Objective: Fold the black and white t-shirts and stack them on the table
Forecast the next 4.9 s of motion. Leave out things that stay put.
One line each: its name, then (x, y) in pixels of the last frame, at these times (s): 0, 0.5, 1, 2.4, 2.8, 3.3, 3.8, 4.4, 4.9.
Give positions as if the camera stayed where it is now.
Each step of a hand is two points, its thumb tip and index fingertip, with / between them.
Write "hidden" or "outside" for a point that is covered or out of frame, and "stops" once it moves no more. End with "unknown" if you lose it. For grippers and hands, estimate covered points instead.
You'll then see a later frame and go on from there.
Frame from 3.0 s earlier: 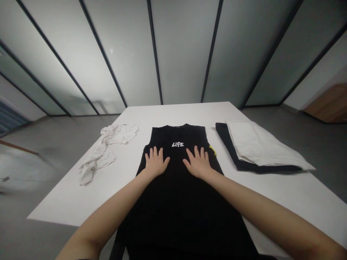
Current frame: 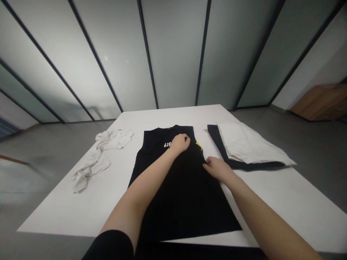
black t-shirt with yellow and white print: (176, 181) (178, 183) (165, 178) (162, 180) (167, 176) (168, 177) (165, 183) (178, 179) (181, 176)
left hand: (188, 139)/(189, 141) (194, 139)/(190, 138) (168, 138)/(165, 135) (183, 145)/(178, 138) (182, 137)/(178, 131) (172, 133)/(166, 130) (154, 132)/(151, 134) (164, 137)/(161, 137) (153, 134)/(155, 133)
right hand: (204, 164)/(206, 165) (192, 175)/(186, 160) (182, 201)/(167, 193) (174, 194)/(166, 185) (172, 205)/(167, 182) (177, 213)/(167, 184) (183, 175)/(176, 171) (201, 161)/(203, 164) (194, 169)/(194, 171)

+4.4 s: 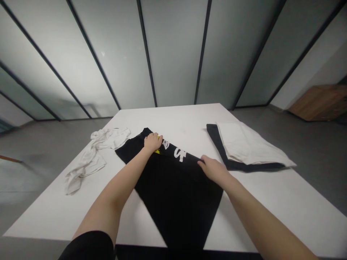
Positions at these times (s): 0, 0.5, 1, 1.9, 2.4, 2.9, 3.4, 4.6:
black t-shirt with yellow and white print: (175, 181) (178, 178) (179, 175) (178, 172) (179, 170) (181, 167) (182, 165) (175, 162)
left hand: (161, 136)/(158, 136) (149, 134)/(152, 132) (126, 152)/(122, 152) (122, 170)/(131, 165) (131, 156)/(134, 156) (142, 146)/(144, 147) (143, 146)/(145, 144) (142, 140)/(137, 136)
right hand: (199, 162)/(201, 165) (191, 171)/(191, 172) (185, 226)/(174, 212) (199, 213)/(188, 210) (199, 191)/(196, 200) (208, 180)/(208, 174) (216, 175)/(212, 169) (192, 184)/(189, 163)

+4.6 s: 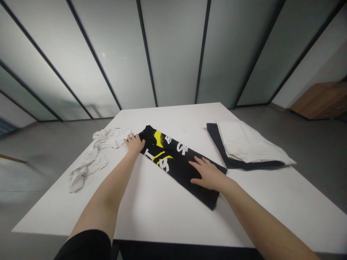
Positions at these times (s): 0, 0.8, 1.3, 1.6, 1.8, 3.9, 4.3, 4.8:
black t-shirt with yellow and white print: (176, 161) (171, 169) (171, 169) (170, 170) (170, 172) (178, 181) (178, 166) (178, 167)
left hand: (143, 140)/(138, 136) (165, 140)/(159, 133) (166, 139)/(157, 133) (169, 144)/(160, 137) (171, 154)/(165, 146) (163, 169)/(166, 168) (162, 143)/(161, 146) (170, 146)/(170, 140)
right hand: (192, 181)/(189, 162) (175, 195)/(168, 189) (176, 203)/(176, 199) (181, 225)/(181, 223) (180, 190)/(178, 191) (184, 167)/(183, 167) (183, 142)/(183, 142) (177, 146)/(174, 140)

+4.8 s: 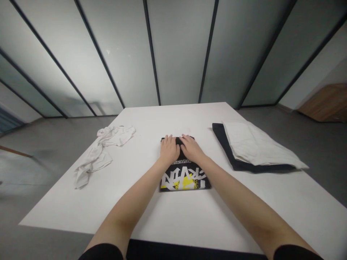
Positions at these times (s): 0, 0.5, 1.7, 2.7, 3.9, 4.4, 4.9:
black t-shirt with yellow and white print: (183, 168) (181, 164) (184, 127) (183, 191) (178, 186) (164, 157) (162, 153)
left hand: (175, 146)/(175, 139) (166, 143)/(160, 141) (164, 134)/(166, 133) (179, 155)/(178, 155) (173, 146)/(167, 150) (147, 142)/(144, 138) (164, 142)/(163, 138)
right hand: (183, 146)/(180, 139) (189, 143)/(194, 139) (198, 131)/(195, 129) (182, 155)/(181, 156) (184, 169)/(178, 165) (176, 150)/(175, 151) (173, 142)/(170, 140)

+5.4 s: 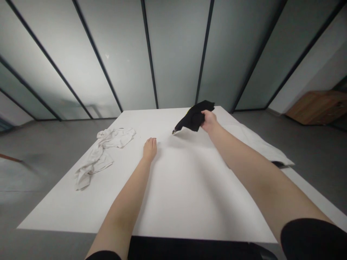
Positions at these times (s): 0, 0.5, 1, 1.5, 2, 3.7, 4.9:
black t-shirt with yellow and white print: (193, 118) (233, 136) (237, 137) stops
white t-shirt: (101, 152) (101, 152) (101, 152) (145, 156) (187, 166) (171, 159) (178, 138)
left hand: (153, 140)/(157, 140) (156, 141)/(158, 142) (132, 146)/(125, 145) (188, 165)/(189, 164) (178, 158)/(175, 158) (139, 127)/(133, 124) (155, 143)/(156, 140)
right hand: (200, 112)/(200, 109) (240, 138)/(233, 135) (204, 150)/(202, 149) (197, 153)/(196, 153) (197, 163)/(198, 155) (210, 133)/(210, 128) (201, 140)/(202, 138)

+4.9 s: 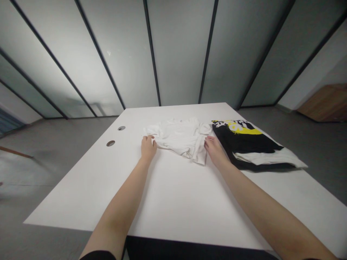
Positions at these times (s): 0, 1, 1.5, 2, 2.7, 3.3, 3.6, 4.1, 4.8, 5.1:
white t-shirt: (180, 137) (180, 137) (180, 133) (180, 139) (183, 187) (179, 193) (179, 190) (179, 183) (179, 187) (177, 187)
left hand: (155, 142)/(157, 139) (164, 147)/(164, 147) (161, 145)/(162, 144) (150, 135)/(151, 137) (163, 146)/(160, 143) (142, 148)/(140, 146) (141, 147)/(141, 148) (142, 140)/(141, 137) (137, 148)/(136, 144) (135, 146)/(132, 144)
right hand: (204, 139)/(206, 138) (203, 148)/(199, 145) (204, 143)/(202, 142) unknown

